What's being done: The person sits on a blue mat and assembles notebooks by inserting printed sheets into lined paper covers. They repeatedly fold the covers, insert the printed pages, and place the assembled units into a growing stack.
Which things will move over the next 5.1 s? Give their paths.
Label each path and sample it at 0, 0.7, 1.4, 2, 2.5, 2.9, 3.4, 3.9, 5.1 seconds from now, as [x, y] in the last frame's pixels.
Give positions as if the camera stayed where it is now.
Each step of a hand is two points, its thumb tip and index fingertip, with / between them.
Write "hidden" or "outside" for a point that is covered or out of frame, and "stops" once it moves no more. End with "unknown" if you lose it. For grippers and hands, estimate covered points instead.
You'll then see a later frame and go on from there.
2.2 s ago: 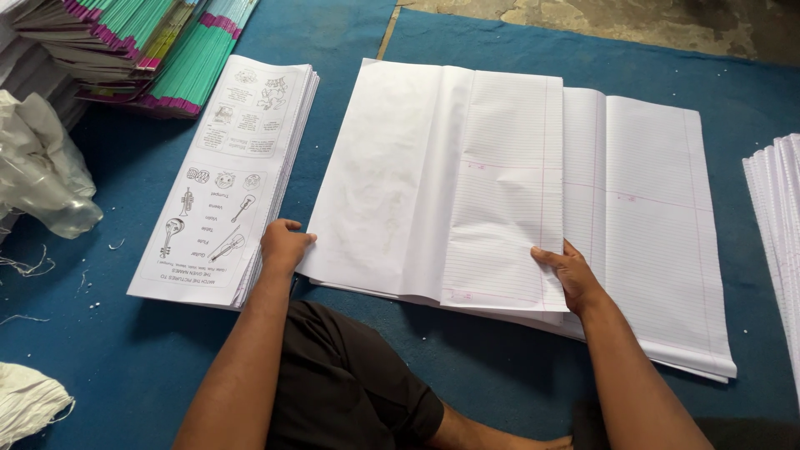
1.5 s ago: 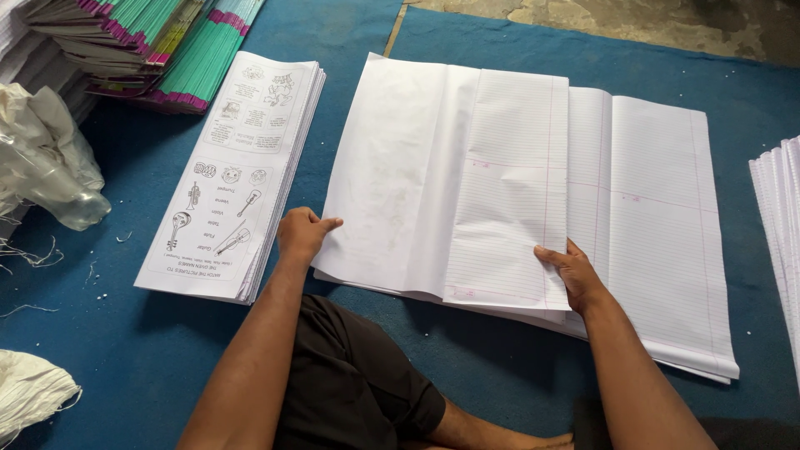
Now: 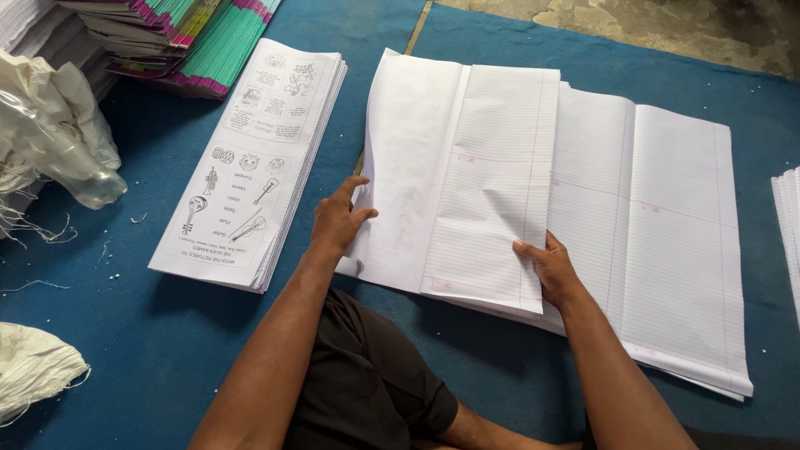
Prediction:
folded bundle of lined paper: [496, 185] [497, 185] [492, 178] [504, 182] [522, 190] hidden hidden hidden hidden
white sheet printed with instrument pictures: [406, 172] [402, 172] [419, 155] [450, 169] [475, 167] [487, 184] [487, 186] [489, 187] [478, 186]
left hand: [378, 215]/[366, 181] [358, 198]/[349, 206] [400, 185]/[402, 196] [441, 198]/[444, 207] [496, 232]/[485, 240] [494, 233]/[496, 250] [427, 211]/[437, 225] [443, 228]/[444, 225] [443, 232]/[442, 232]
right hand: [515, 244]/[519, 230] [516, 244]/[520, 229] [504, 242]/[511, 225] [504, 241]/[509, 225] [506, 240]/[510, 228] [509, 226]/[505, 228] [505, 239]/[511, 227] [500, 244]/[509, 229] [503, 232]/[506, 233]

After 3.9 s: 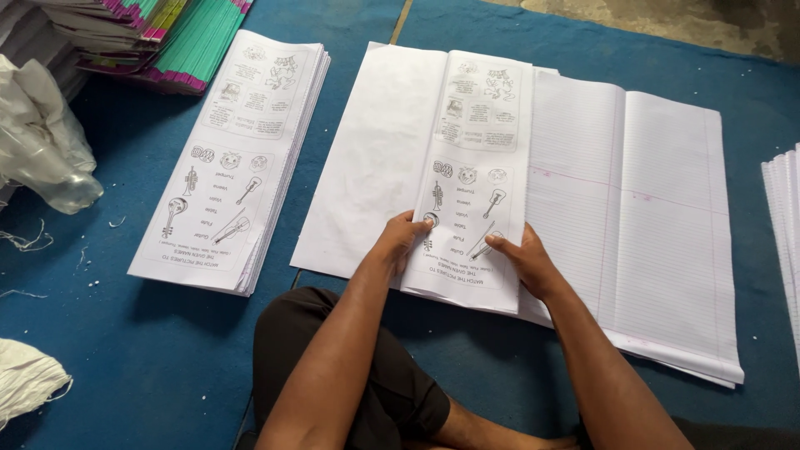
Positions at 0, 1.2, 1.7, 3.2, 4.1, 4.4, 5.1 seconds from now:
white sheet printed with instrument pictures: [475, 179] [465, 178] [472, 168] [494, 78] [490, 76] [490, 80] [459, 159]
left hand: [430, 221]/[432, 218] [430, 226]/[430, 226] [416, 215]/[430, 220] [416, 133]/[424, 125] [424, 157]/[428, 157] [426, 148]/[426, 146] [422, 194]/[424, 197]
right hand: [487, 237]/[496, 221] [490, 224]/[494, 225] [501, 227]/[504, 201] [520, 127]/[531, 88] [497, 154]/[499, 136] [506, 152]/[509, 137] [486, 191]/[502, 180]

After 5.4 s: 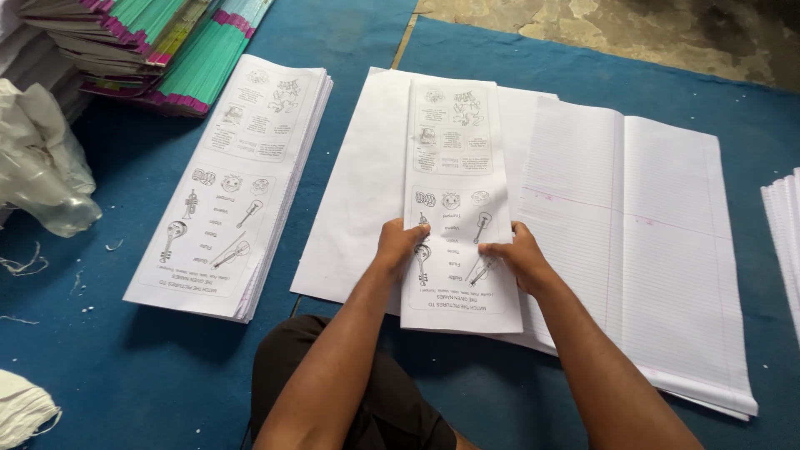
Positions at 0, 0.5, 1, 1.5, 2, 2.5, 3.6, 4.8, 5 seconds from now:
white sheet printed with instrument pictures: [458, 200] [450, 197] [350, 154] [240, 165] [233, 179] [236, 177] [233, 182] stops
left hand: [427, 226]/[428, 228] [412, 225]/[414, 222] [305, 176]/[310, 177] [189, 196]/[196, 193] [182, 209]/[185, 206] [184, 209]/[177, 210] [353, 222]/[335, 211] [331, 248]/[308, 233] [340, 250]/[311, 233]
right hand: [481, 246]/[501, 228] [488, 232]/[492, 217] [383, 206]/[393, 182] [260, 220]/[275, 193] [247, 230]/[266, 206] [247, 231]/[283, 213] [413, 246]/[417, 237] [439, 284]/[438, 263] [438, 284]/[437, 264]

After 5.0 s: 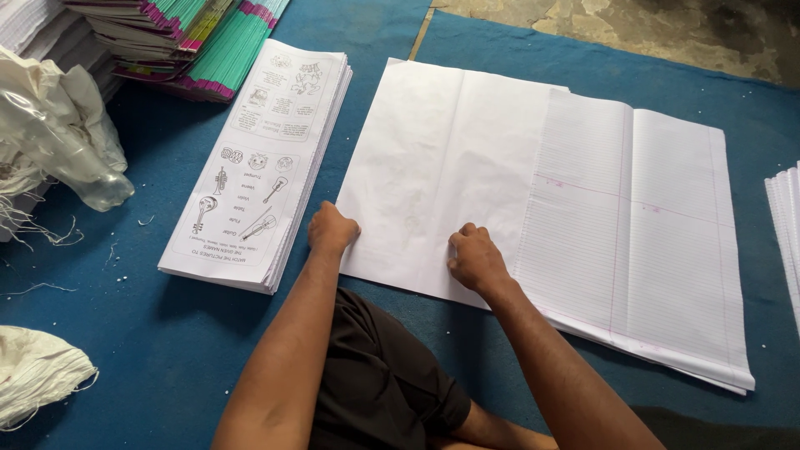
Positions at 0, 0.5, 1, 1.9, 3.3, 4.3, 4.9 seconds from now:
left hand: [358, 229]/[330, 213] [361, 225]/[333, 213] [364, 178]/[379, 189] [402, 199]/[383, 188] [358, 189]/[347, 180] [521, 297]/[513, 278] [524, 282]/[517, 271]
right hand: [454, 262]/[453, 243] [452, 262]/[452, 243] [422, 228]/[431, 218] [409, 207]/[409, 196] [456, 226]/[461, 227] [533, 321]/[532, 297] [546, 304]/[545, 300]

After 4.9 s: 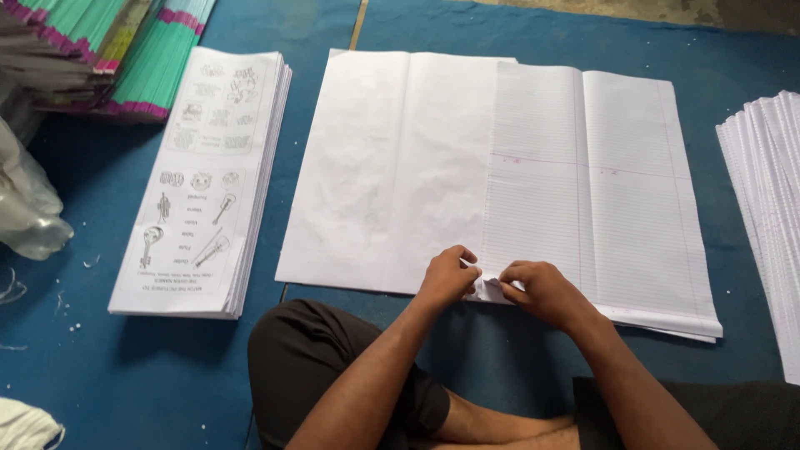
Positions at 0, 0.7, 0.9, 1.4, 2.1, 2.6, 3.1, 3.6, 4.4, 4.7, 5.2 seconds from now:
left hand: [477, 269]/[470, 260] [487, 241]/[486, 269] [488, 240]/[483, 266] [487, 256]/[480, 267] [492, 257]/[475, 268] [486, 256]/[471, 267] stops
right hand: [498, 289]/[498, 284] [505, 273]/[511, 273] [499, 277]/[510, 280] [537, 261]/[567, 237] [540, 273]/[566, 244] [657, 202]/[685, 183] outside outside outside outside outside

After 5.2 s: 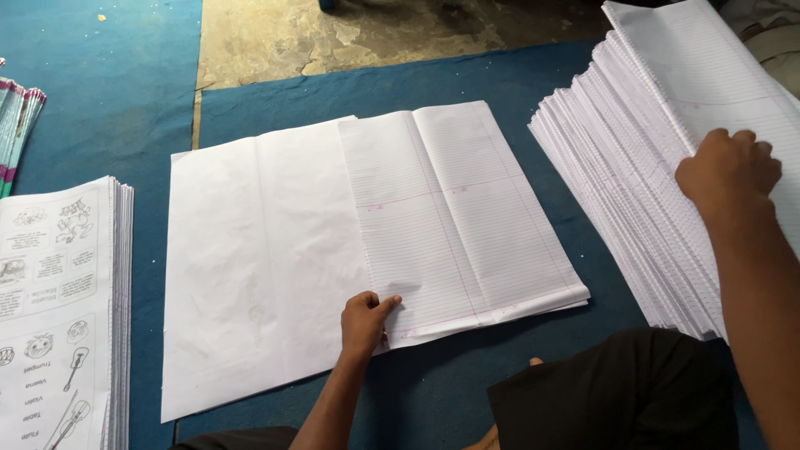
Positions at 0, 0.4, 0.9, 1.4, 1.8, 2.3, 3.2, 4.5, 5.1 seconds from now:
folded bundle of lined paper: [718, 100] [732, 110] [715, 117] [529, 124] [491, 174] [511, 202] [514, 204] [492, 203] [518, 199]
left hand: [398, 297]/[390, 312] [400, 298]/[391, 312] [399, 296]/[391, 311] [398, 298]/[389, 314] [393, 296]/[384, 312] [395, 296]/[387, 310] [401, 298]/[392, 311] [535, 255]/[524, 257] [484, 291]/[476, 287]
right hand: [694, 168]/[722, 154] [664, 160]/[715, 120] [646, 172]/[687, 119] [546, 134]/[560, 116] [520, 172]/[524, 160] [544, 211]/[555, 201] [544, 217]/[553, 197] [509, 223]/[519, 230] [563, 246]/[578, 237]

